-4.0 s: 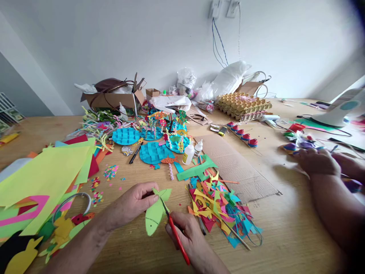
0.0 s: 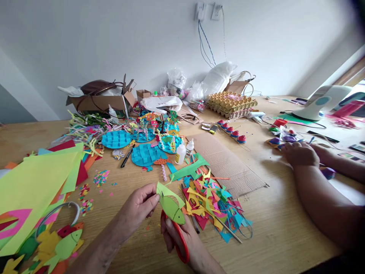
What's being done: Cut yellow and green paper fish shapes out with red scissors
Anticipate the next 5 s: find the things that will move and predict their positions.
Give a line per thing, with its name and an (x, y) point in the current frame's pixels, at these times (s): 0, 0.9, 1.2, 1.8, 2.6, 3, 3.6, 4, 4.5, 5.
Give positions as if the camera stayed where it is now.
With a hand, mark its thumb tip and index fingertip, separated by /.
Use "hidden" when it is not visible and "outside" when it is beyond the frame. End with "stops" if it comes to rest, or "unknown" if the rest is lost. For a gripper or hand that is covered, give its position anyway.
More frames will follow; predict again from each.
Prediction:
green paper fish: (171, 208) (172, 209) (172, 210) (172, 213) (171, 220) (169, 221) (170, 234) (169, 232) (166, 222) (164, 224)
red scissors: (177, 234) (177, 235) (177, 234) (177, 238) (179, 246) (180, 250) (181, 257) (182, 262) (175, 253) (175, 249)
left hand: (162, 194)/(159, 204) (163, 195)/(162, 204) (162, 195)/(159, 206) (163, 195)/(158, 208) (163, 200)/(158, 211) (161, 199)/(155, 212) (166, 207)/(156, 220) (163, 204)/(154, 216) (157, 197)/(150, 210) (161, 202)/(155, 209)
right hand: (165, 216)/(164, 231) (165, 217)/(169, 235) (164, 217)/(171, 239) (163, 217)/(170, 240) (161, 223)/(156, 233) unknown

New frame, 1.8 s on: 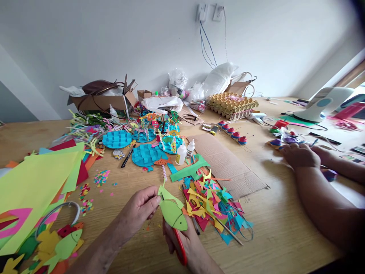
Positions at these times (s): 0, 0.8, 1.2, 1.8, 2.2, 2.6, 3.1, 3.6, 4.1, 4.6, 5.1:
green paper fish: (172, 214) (172, 221) (170, 223) (170, 236) (170, 233) (166, 223) (164, 225) (168, 225) (169, 225) (169, 227) (168, 230)
red scissors: (177, 239) (180, 247) (181, 252) (182, 259) (183, 264) (176, 255) (175, 250) (177, 255) (177, 255) (177, 257) (180, 262)
left hand: (163, 196)/(158, 209) (164, 201)/(158, 212) (162, 199)/(156, 213) (167, 208)/(157, 221) (164, 205)/(155, 217) (158, 198)/(150, 211) (161, 202)/(155, 209) (161, 203)/(156, 211) (162, 202)/(156, 210) (162, 202)/(155, 213) (164, 204)/(155, 216)
right hand: (164, 218)/(170, 241) (161, 224)/(157, 234) unknown

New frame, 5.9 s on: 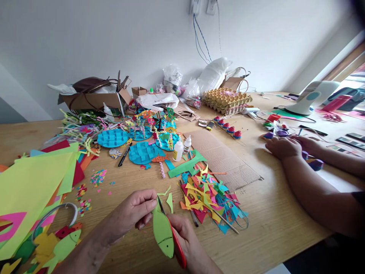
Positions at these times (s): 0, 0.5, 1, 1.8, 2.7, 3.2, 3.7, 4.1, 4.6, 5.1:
green paper fish: (163, 232) (160, 221) (160, 213) (147, 224) (137, 222) (141, 225) (142, 225) (143, 224) stops
red scissors: (175, 240) (175, 214) (176, 211) (174, 184) (161, 217) (163, 222) (164, 221) stops
green paper offcut with fish-shaped hole: hidden hidden (160, 230) (162, 224) (151, 231) (152, 229) (153, 227) stops
left hand: (160, 201)/(152, 212) (158, 200)/(151, 208) (150, 192)/(155, 200) (153, 202)/(147, 210) (142, 198)/(135, 212) (147, 200)/(139, 212) (148, 201)/(144, 210) (148, 198)/(147, 206) stops
right hand: (161, 223)/(161, 246) (164, 224)/(168, 222) (162, 219)/(163, 217) (157, 196)/(165, 192) (154, 220)/(162, 233) (150, 221)/(160, 236) (153, 218)/(162, 235) (152, 218)/(165, 235) (156, 217)/(161, 234) (154, 216)/(167, 233)

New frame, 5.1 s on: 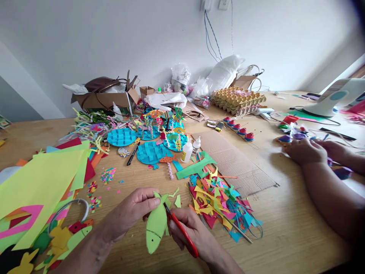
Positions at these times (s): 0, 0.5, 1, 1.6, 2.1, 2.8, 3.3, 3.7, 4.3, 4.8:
green paper fish: (156, 226) (156, 224) (158, 224) (158, 224) (156, 228) (152, 229) (160, 238) (161, 229) (155, 228) (165, 198)
red scissors: (177, 223) (177, 223) (178, 223) (178, 223) (177, 225) (178, 216) (185, 203) (185, 200) (185, 203) (201, 191)
green paper offcut with fish-shaped hole: (167, 230) (167, 230) (167, 230) (167, 230) (167, 229) (168, 221) (173, 225) (174, 224) (172, 222) (175, 220)
left hand: (161, 200)/(158, 209) (162, 198)/(155, 211) (163, 199)/(155, 210) (160, 196)/(159, 210) (162, 198)/(160, 212) (160, 198)/(151, 215) (169, 213)/(162, 222) (162, 195)/(164, 207) (164, 212)/(158, 221) (155, 194)/(157, 195)
right hand: (165, 220)/(178, 238) (167, 220)/(174, 237) (166, 220)/(177, 237) (170, 220)/(177, 239) (164, 223)/(177, 239) (170, 216)/(178, 233) (171, 219)/(176, 209) (172, 212)/(176, 204) (167, 216)/(173, 208) (183, 198)/(188, 192)

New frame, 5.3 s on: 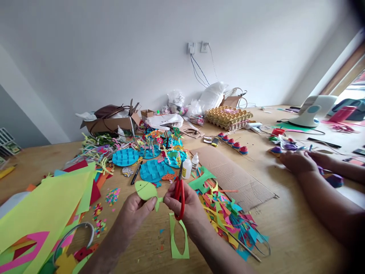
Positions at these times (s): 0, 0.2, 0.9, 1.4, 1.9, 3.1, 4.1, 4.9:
green paper fish: (147, 192) (143, 178) (136, 174) (132, 178) (131, 181) (131, 208) (136, 215) (138, 222)
red scissors: (180, 188) (173, 179) (165, 176) (166, 177) (167, 175) (165, 173) (168, 208) (171, 217)
left hand: (158, 197)/(155, 205) (154, 187)/(153, 193) (151, 184)/(145, 192) (148, 184)/(147, 189) (149, 185)/(145, 194) (144, 186)/(140, 191) (148, 189)/(141, 202) (153, 197)/(145, 206)
right hand: (164, 198)/(170, 192) (156, 188)/(162, 184) (151, 186)/(155, 182) (150, 186)/(156, 182) (151, 185)/(157, 182) (152, 177)/(160, 183) (161, 206)/(169, 218) (162, 219)/(175, 233)

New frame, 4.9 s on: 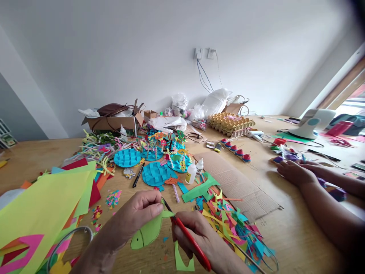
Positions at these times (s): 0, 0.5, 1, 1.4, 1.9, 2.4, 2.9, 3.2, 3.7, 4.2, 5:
green paper fish: (148, 231) (150, 232) (150, 234) (151, 233) (160, 238) (165, 176) (157, 180) (153, 177) (148, 174) stops
red scissors: (181, 227) (182, 229) (181, 230) (185, 228) (176, 202) (202, 182) (189, 188) (185, 192) (181, 222) stops
left hand: (164, 204)/(155, 214) (165, 206)/(157, 217) (165, 207)/(157, 216) (166, 208)/(157, 217) (176, 223)/(178, 235) (153, 180)/(159, 179) (169, 195)/(172, 195) (164, 194)/(166, 196) (160, 192)/(162, 195) stops
right hand: (172, 228)/(186, 245) (173, 230)/(185, 246) (174, 232)/(185, 246) (174, 227)/(184, 244) (175, 217)/(177, 215) (182, 187)/(188, 185) (171, 194)/(176, 193) (171, 196)/(176, 201) (173, 221)/(184, 236) (171, 220)/(185, 236) (171, 221)/(188, 235)

